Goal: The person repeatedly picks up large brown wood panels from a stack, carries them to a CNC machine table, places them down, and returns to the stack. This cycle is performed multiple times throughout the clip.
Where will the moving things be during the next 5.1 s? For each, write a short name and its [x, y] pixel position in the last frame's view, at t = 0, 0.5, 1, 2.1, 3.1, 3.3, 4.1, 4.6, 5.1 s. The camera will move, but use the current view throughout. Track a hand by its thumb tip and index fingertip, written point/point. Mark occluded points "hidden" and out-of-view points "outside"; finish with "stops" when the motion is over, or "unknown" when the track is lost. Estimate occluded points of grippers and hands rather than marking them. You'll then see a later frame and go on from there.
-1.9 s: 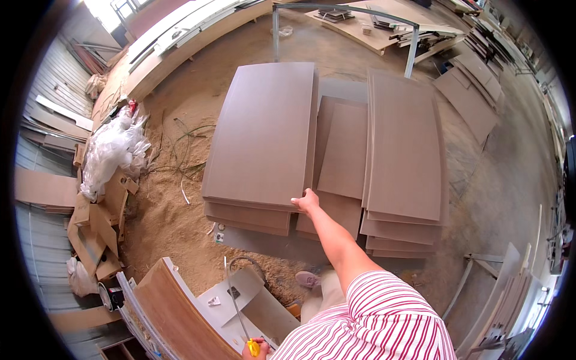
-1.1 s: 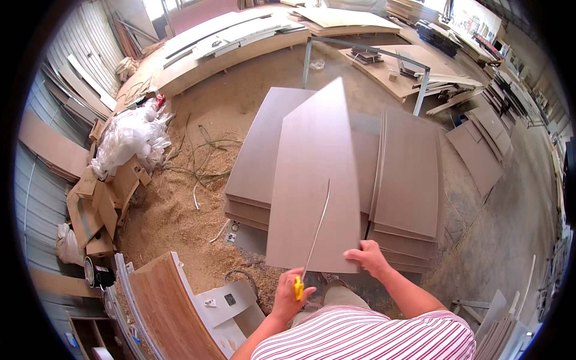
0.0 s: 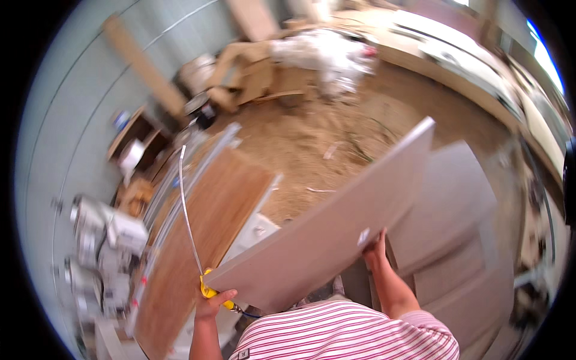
yellow air blow gun: [208, 289] [194, 338] [187, 329] outside outside outside outside outside outside
brown wood panel: [324, 234] [226, 272] [189, 286] [178, 266] [180, 263] [184, 258] [183, 260] [159, 301] [151, 323]
left hand: [233, 295]/[223, 277] [196, 331]/[194, 330] [190, 327]/[186, 325] outside/[201, 358] outside outside outside/[206, 358] outside outside
right hand: [384, 229]/[365, 228] [300, 243]/[295, 248] [246, 274]/[247, 272] [217, 261]/[222, 258] [230, 251]/[233, 254] [241, 233]/[244, 238] [240, 235]/[242, 237] [202, 294]/[205, 294] [186, 320]/[189, 321]

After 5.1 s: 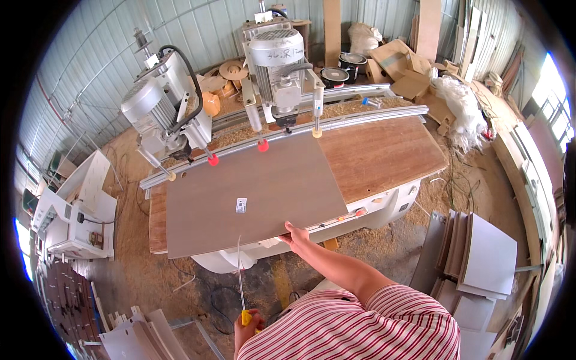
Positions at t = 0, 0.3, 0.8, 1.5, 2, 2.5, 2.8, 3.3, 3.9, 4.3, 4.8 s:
yellow air blow gun: [246, 318] [244, 312] [244, 302] [252, 312] [263, 318] [237, 306] [235, 282] [280, 289] outside outside outside
brown wood panel: [252, 196] [251, 196] [250, 196] [250, 196] [257, 195] [257, 192] [249, 204] [288, 237] outside outside hidden
left hand: [257, 314]/[257, 312] [256, 310]/[256, 308] [255, 300]/[255, 297] [263, 310]/[263, 311] [272, 316]/[271, 315] [249, 299]/[250, 299] [237, 271]/[239, 273] [275, 279]/[273, 281] outside outside outside
right hand: [286, 222]/[285, 225] [284, 222]/[284, 225] [282, 224]/[282, 226] [283, 231]/[282, 236] [345, 240]/[342, 241] [342, 206]/[333, 217] [334, 216]/[334, 216] [352, 212]/[352, 211] [241, 268]/[244, 266] [157, 345]/[163, 337] outside

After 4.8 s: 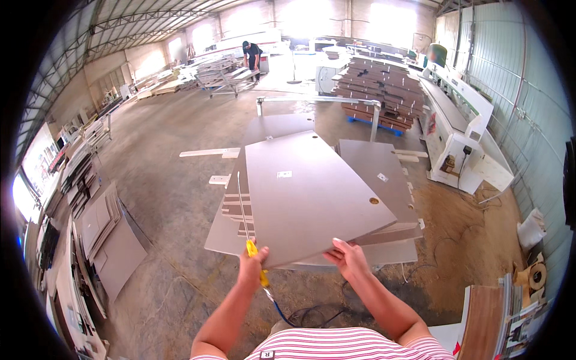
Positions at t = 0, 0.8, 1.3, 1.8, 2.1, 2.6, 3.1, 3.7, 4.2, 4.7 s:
yellow air blow gun: [253, 251] [236, 192] [272, 224] [307, 169] [319, 167] [322, 185] [340, 277] outside hidden hidden
brown wood panel: [311, 193] [274, 151] [274, 156] [273, 155] [280, 151] [284, 155] [301, 168] hidden hidden hidden
left hand: [266, 249]/[256, 239] [237, 196]/[235, 186] [278, 226]/[275, 226] [307, 174]/[302, 168] [319, 173]/[314, 164] [320, 192]/[316, 181] [343, 281]/[342, 277] outside unknown
right hand: [337, 240]/[335, 237] [343, 319]/[342, 319] outside outside outside [337, 359]/[335, 359] outside outside outside unknown

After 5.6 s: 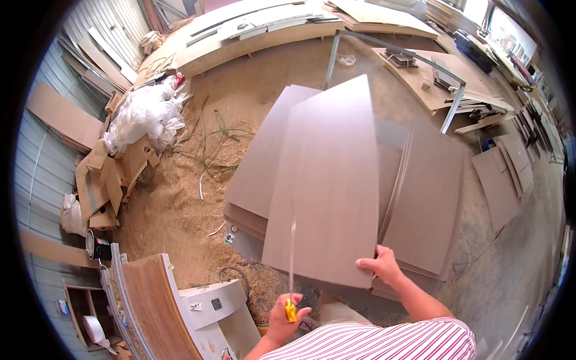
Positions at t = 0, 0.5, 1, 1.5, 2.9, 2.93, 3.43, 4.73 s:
yellow air blow gun: [291, 310] [210, 304] outside outside outside outside outside outside
brown wood panel: [326, 184] [267, 174] [225, 287] [204, 359] [195, 358] [195, 359] [195, 359] [194, 352]
left hand: [306, 309]/[294, 304] [234, 292]/[209, 286] outside outside outside outside outside outside
right hand: [360, 260]/[362, 256] [281, 254]/[286, 256] [275, 244]/[266, 258] [251, 309]/[259, 310] [212, 351]/[213, 344] [212, 351]/[213, 345] [210, 352]/[213, 347] [196, 315]/[201, 313]

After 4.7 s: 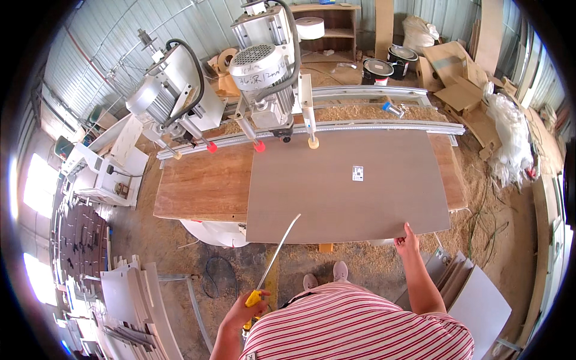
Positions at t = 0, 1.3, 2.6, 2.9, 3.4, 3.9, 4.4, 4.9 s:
yellow air blow gun: [254, 298] [201, 294] [200, 283] [199, 287] [192, 294] [184, 287] [210, 262] [229, 294]
brown wood panel: [347, 186] [237, 191] [233, 195] [232, 195] [231, 198] [232, 193] [223, 211] [242, 247]
left hand: [261, 299]/[264, 293] [210, 297]/[212, 291] [209, 287]/[210, 284] [209, 291]/[209, 289] [202, 300]/[201, 297] [192, 283]/[192, 283] [208, 254]/[209, 256] [227, 286]/[227, 287]
right hand: [407, 223]/[405, 226] [270, 227]/[271, 230] [262, 227]/[264, 231] [262, 226]/[264, 231] [259, 237]/[261, 242] [330, 231]/[321, 237] [319, 246]/[321, 237] [329, 214]/[331, 215]

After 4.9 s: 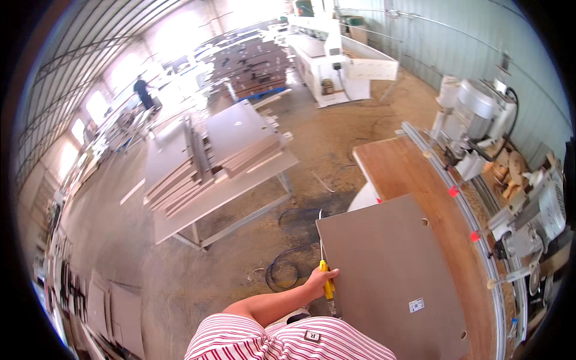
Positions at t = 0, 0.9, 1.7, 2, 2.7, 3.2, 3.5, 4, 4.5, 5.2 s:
yellow air blow gun: [326, 275] [162, 226] [161, 218] [145, 201] [174, 210] [239, 203] [297, 269] outside outside outside
brown wood panel: [396, 283] [208, 190] [172, 158] [163, 153] [160, 148] [160, 148] hidden hidden hidden hidden
left hand: [336, 271]/[332, 270] [166, 216]/[166, 218] [166, 212]/[162, 212] [149, 198]/[144, 198] [176, 208]/[175, 202] [244, 210]/[243, 209] [296, 280]/[300, 280] outside outside outside
right hand: [434, 333]/[430, 333] [296, 180]/[299, 186] [197, 174]/[195, 180] [177, 170]/[176, 174] [276, 258]/[275, 258] [310, 327]/[306, 327] [321, 332]/[318, 331] outside outside outside

